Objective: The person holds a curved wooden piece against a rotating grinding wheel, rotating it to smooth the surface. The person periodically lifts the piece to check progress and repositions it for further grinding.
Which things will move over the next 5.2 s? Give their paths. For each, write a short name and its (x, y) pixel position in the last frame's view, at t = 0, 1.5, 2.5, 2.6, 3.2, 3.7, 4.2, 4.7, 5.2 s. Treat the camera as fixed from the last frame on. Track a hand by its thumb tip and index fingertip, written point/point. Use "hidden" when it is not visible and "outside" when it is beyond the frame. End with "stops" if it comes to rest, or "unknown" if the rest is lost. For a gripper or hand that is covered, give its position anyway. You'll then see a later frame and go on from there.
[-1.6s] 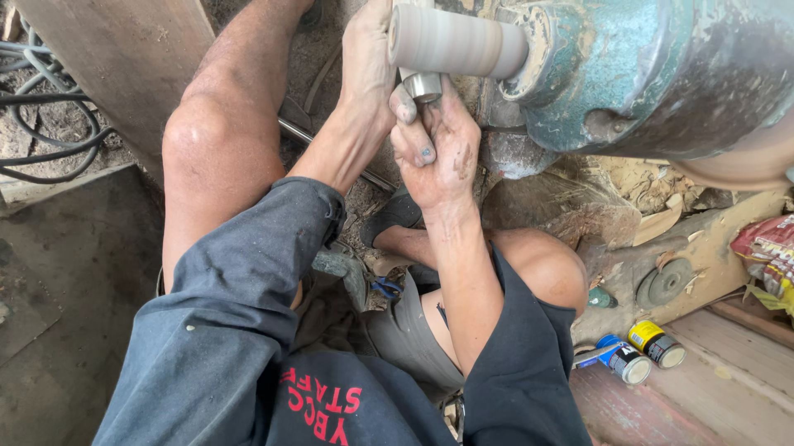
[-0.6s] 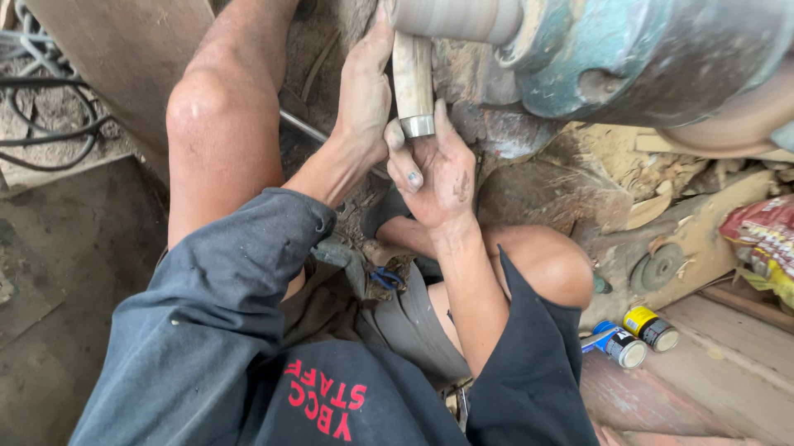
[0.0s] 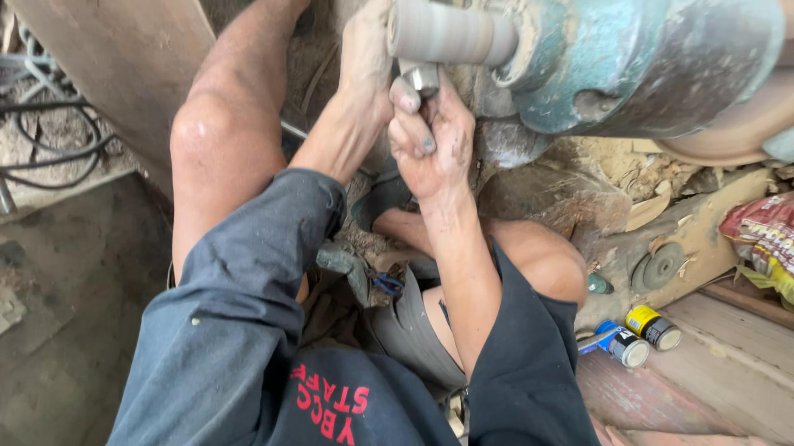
curved wooden handle with metal ferrule: (418, 69) (408, 74) (403, 89) (403, 88) (414, 65) (410, 68) (414, 84) (405, 117) (404, 103)
left hand: outside/(408, 11) outside/(405, 22) (366, 21)/(413, 46) (366, 23)/(413, 48) outside/(407, 3) outside/(407, 8) (381, 5)/(412, 10) (374, 42)/(429, 81) (385, 30)/(420, 61)
right hand: (444, 70)/(421, 76) (442, 85)/(405, 82) (442, 115)/(400, 111) (441, 119)/(399, 115) (448, 79)/(405, 79) (440, 70)/(410, 76) (445, 105)/(408, 105) (435, 148)/(402, 160) (429, 128)/(403, 154)

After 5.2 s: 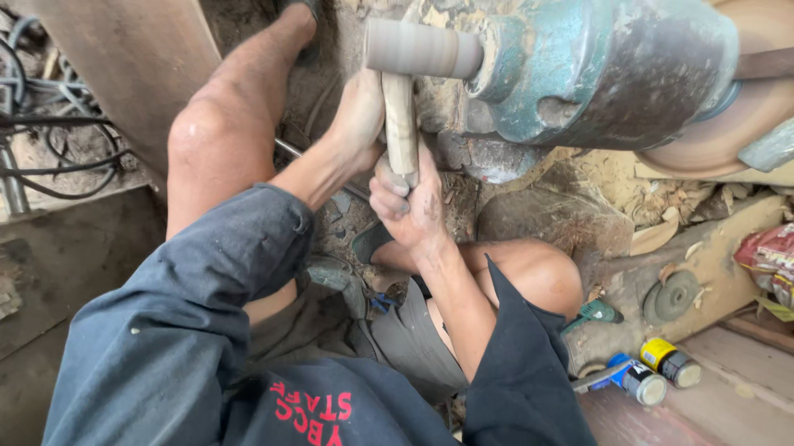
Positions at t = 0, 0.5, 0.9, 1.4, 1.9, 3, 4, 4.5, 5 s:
curved wooden handle with metal ferrule: (399, 114) (397, 98) (396, 81) (405, 88) (406, 89) (399, 87) (393, 89) (398, 93) (388, 82)
left hand: (383, 56)/(413, 81) (380, 23)/(401, 41) (367, 13)/(397, 43) (386, 13)/(396, 30) (383, 11)/(390, 27) (372, 2)/(384, 22) (373, 19)/(393, 37) (368, 11)/(385, 31) (366, 14)/(381, 30)
right hand: (421, 134)/(399, 155) (418, 98)/(392, 108) (422, 105)/(391, 114) (422, 83)/(403, 90) (417, 74)/(399, 85) (413, 72)/(395, 84) (423, 91)/(388, 91) (420, 82)/(392, 91) (414, 91)/(380, 90)

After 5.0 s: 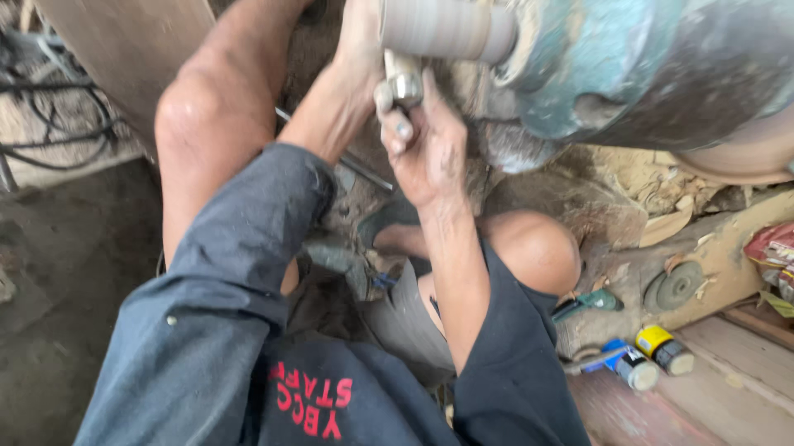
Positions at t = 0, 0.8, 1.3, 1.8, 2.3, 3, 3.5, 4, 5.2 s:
curved wooden handle with metal ferrule: (403, 66) (412, 90) (413, 128) (423, 100) (419, 111) (424, 119) (429, 111) (427, 85) (416, 114)
left hand: outside/(399, 2) outside/(426, 8) (395, 56)/(444, 93) (408, 19)/(453, 47) (408, 37)/(452, 70) (411, 49)/(459, 81) (414, 45)/(450, 58) outside/(436, 19) (387, 39)/(427, 65)
right hand: (434, 81)/(396, 77) (446, 117)/(405, 121) (445, 180)/(411, 182) (452, 148)/(423, 136) (452, 157)/(417, 144) (456, 166)/(421, 151) (459, 150)/(416, 159) (453, 97)/(423, 110) (441, 146)/(408, 154)

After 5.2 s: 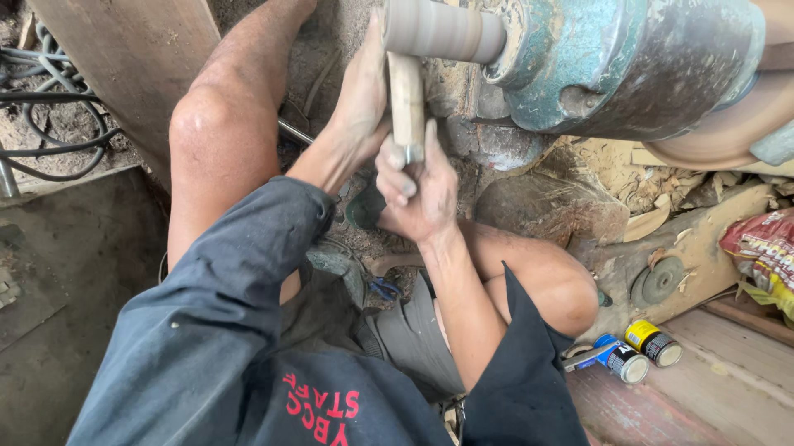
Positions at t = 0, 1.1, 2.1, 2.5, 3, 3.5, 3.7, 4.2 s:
curved wooden handle with metal ferrule: (406, 92) (388, 90) outside (398, 61) outside (396, 59) (391, 68) outside
left hand: (374, 14)/(415, 42) (347, 27)/(385, 40) outside outside outside outside outside outside
right hand: (432, 124)/(399, 133) (415, 125)/(385, 145) (421, 45)/(406, 64) (422, 68)/(397, 68) (416, 40)/(402, 63) (418, 53)/(395, 68) (413, 54)/(392, 74) (402, 38)/(387, 61)

